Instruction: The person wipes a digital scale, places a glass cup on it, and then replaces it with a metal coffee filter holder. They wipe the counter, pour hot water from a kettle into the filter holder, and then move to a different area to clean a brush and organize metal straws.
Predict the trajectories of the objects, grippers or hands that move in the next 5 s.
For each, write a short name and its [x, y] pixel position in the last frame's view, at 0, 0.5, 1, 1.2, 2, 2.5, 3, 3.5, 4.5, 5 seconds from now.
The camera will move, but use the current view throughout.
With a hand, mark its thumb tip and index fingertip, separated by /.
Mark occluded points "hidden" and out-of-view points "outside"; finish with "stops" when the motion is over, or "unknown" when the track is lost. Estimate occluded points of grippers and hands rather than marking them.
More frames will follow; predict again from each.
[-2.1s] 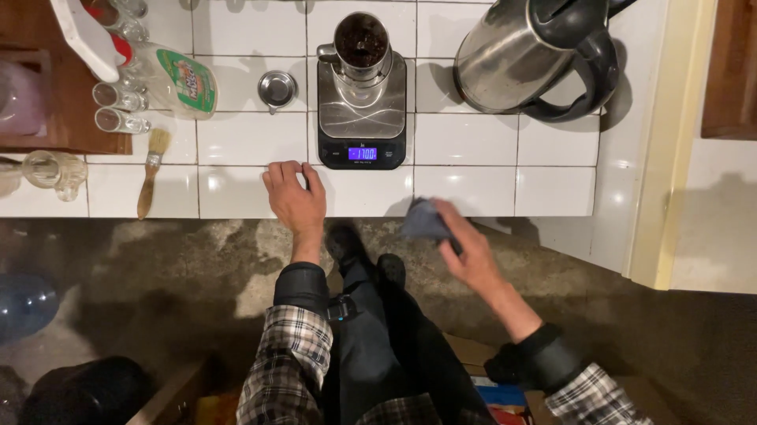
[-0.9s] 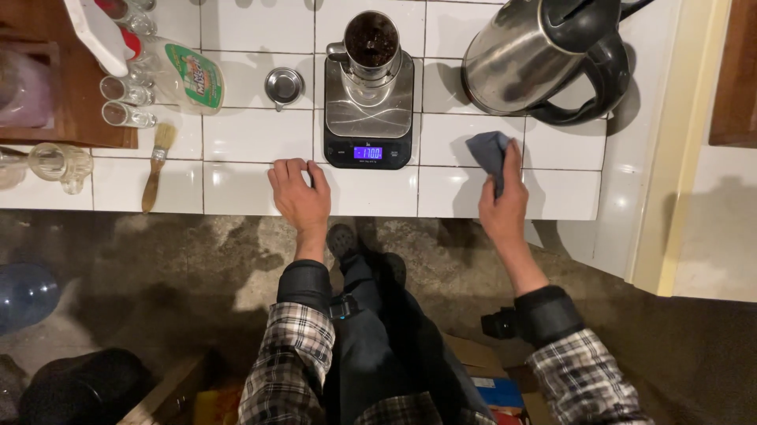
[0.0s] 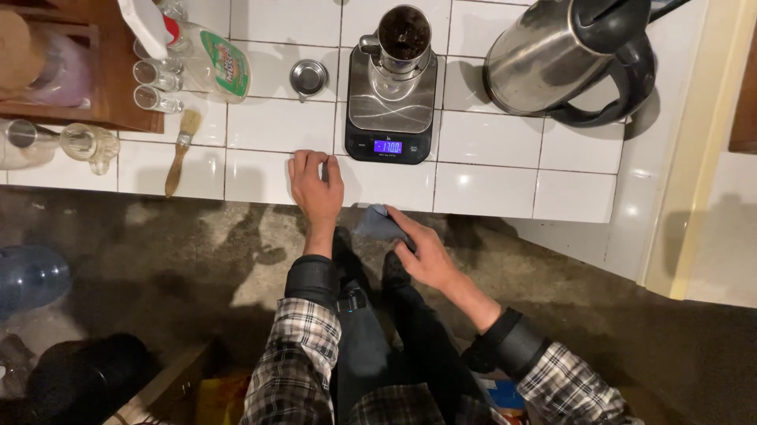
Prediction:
blue-gray cloth: [378, 224] [335, 200] [292, 196] [282, 174] [274, 169] [275, 165] [280, 170] [277, 167] [276, 166] [281, 171]
wooden-handled brush: [181, 152] [181, 152] [181, 152] [181, 152] [219, 158] [272, 193] [240, 154] [288, 216] [292, 212] [237, 176]
left hand: [332, 157]/[328, 161] [295, 203]/[314, 185] [263, 179]/[269, 170] [247, 156]/[245, 145] [192, 167]/[192, 157] [249, 212]/[255, 203] [227, 167]/[229, 164] [264, 202]/[262, 208] [269, 200]/[257, 202] [223, 190]/[224, 198]
right hand: [399, 243]/[390, 205] [350, 222]/[354, 173] [326, 173]/[330, 169] [319, 160]/[327, 156] [311, 172]/[324, 161] [314, 172]/[325, 160] [314, 173]/[324, 161] [317, 172]/[325, 162] [322, 169]/[325, 159] [306, 180]/[326, 164]

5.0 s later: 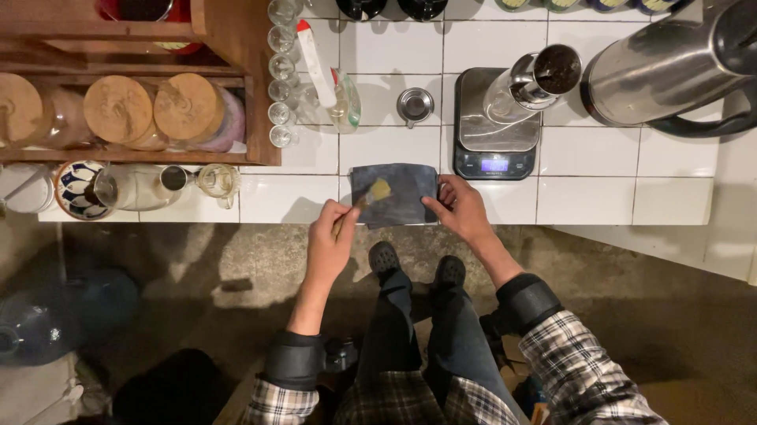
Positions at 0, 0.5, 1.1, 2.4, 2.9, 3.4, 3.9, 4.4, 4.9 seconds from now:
blue-gray cloth: [397, 194] [398, 197] [499, 237] [591, 260] [610, 263] [625, 270] [641, 270] [696, 246] [656, 228]
wooden-handled brush: [362, 202] [395, 240] [412, 225] [492, 213] [552, 236] [566, 209] [619, 229] [537, 202] [444, 161]
left hand: [363, 218]/[362, 224] [377, 234]/[369, 243] [403, 231]/[402, 231] [490, 224]/[481, 216] [560, 252]/[557, 244] [574, 229]/[567, 216] [618, 232]/[614, 218] [539, 231]/[541, 220] [456, 190]/[451, 172]
right hand: [424, 201]/[439, 184] [431, 209]/[439, 201] [528, 224]/[524, 207] [627, 250]/[622, 233] [645, 253]/[639, 236] [662, 261]/[656, 245] [667, 262]/[664, 250] [716, 242]/[719, 240] [687, 223]/[694, 217]

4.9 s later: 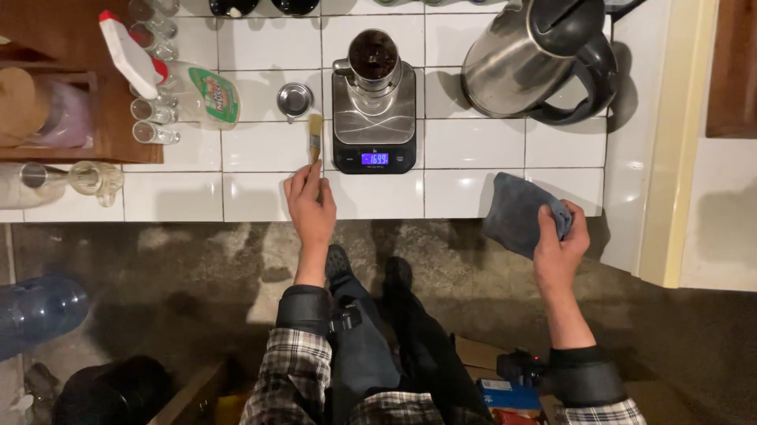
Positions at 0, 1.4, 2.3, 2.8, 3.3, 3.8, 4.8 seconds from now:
blue-gray cloth: [520, 215] [582, 150] [548, 183] [529, 152] [466, 138] [446, 179] [471, 182]
wooden-handled brush: [313, 151] [313, 155] [313, 155] [313, 155] [313, 155] [313, 155] [278, 140]
left hand: [323, 180]/[316, 162] [451, 182]/[444, 183] [437, 183]/[430, 194] [436, 183]/[429, 195] [429, 182]/[423, 193] [416, 188]/[413, 208] [278, 173]/[270, 162]
right hand: [544, 208]/[554, 203] [542, 158]/[583, 134] [560, 203]/[559, 182] [508, 174]/[530, 147] [454, 161]/[462, 127] [446, 205]/[432, 181] [443, 205]/[455, 173]

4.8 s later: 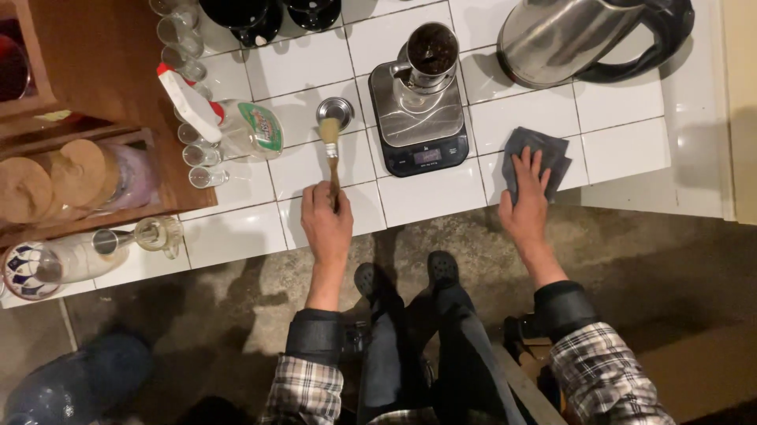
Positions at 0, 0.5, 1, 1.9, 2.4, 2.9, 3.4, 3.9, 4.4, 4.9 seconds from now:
blue-gray cloth: [536, 163] [472, 193] [320, 230] [230, 233] [279, 231] [280, 244] [260, 235] [374, 230] [353, 200] [353, 170]
wooden-handled brush: [332, 162] [303, 134] stops
left hand: [342, 194]/[333, 185] [315, 168]/[294, 159] [273, 235]/[273, 233] [232, 243]/[217, 240] [297, 248]/[277, 210] [281, 263]/[263, 238] [297, 246]/[263, 213] [396, 250]/[388, 213] [367, 207]/[344, 182] [369, 179]/[367, 147]
right hand: [508, 192]/[516, 156] [445, 222]/[452, 187] [321, 272]/[304, 242] [343, 235]/[347, 238] [361, 193]/[365, 210] [374, 190]/[376, 212] [376, 195]/[373, 216] [445, 177]/[438, 207] [480, 159]/[486, 193] [478, 160]/[488, 195]

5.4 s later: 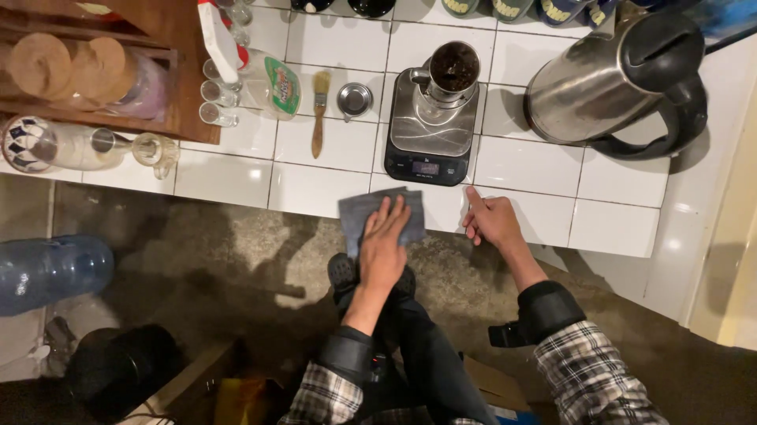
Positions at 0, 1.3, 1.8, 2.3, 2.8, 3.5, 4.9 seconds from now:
blue-gray cloth: [378, 218] [428, 251] [449, 255] [446, 247] [432, 230] [483, 182] [457, 180]
left hand: [397, 239]/[404, 208] [440, 279]/[452, 251] [442, 236]/[436, 226] [427, 237]/[430, 222] [404, 239]/[422, 238] [385, 167]/[382, 143] [386, 175]/[381, 146]
right hand: [468, 189]/[468, 225] [494, 195]/[479, 219] [456, 257]/[459, 235] [449, 253]/[466, 218] [458, 230]/[446, 216] [477, 174]/[507, 181] [449, 173]/[477, 180]

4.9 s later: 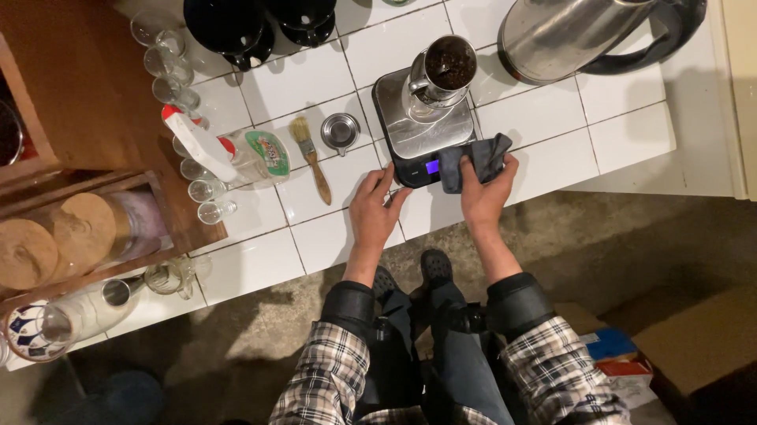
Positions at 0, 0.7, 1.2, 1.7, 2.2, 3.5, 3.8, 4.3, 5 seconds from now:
blue-gray cloth: [473, 161] [392, 215] [342, 225] [334, 215] [311, 207] stops
steel electric kettle with black handle: [589, 34] [589, 34] [589, 34] [589, 34] [589, 34] [635, 29] [631, 33] [626, 25] [648, 2]
left hand: [410, 190]/[393, 164] [384, 230]/[372, 208] [327, 236]/[311, 222] [325, 239]/[324, 240] [412, 190]/[394, 201] [423, 107]/[399, 91] [423, 103]/[401, 84] [426, 104]/[408, 76] [423, 79]/[413, 82]
right hand: [466, 159]/[495, 152] [396, 219]/[408, 198] [386, 228]/[388, 222] [432, 218]/[437, 230] [596, 119]/[599, 109] [700, 3]/[677, 38] outside/[685, 25] outside/[729, 9] outside

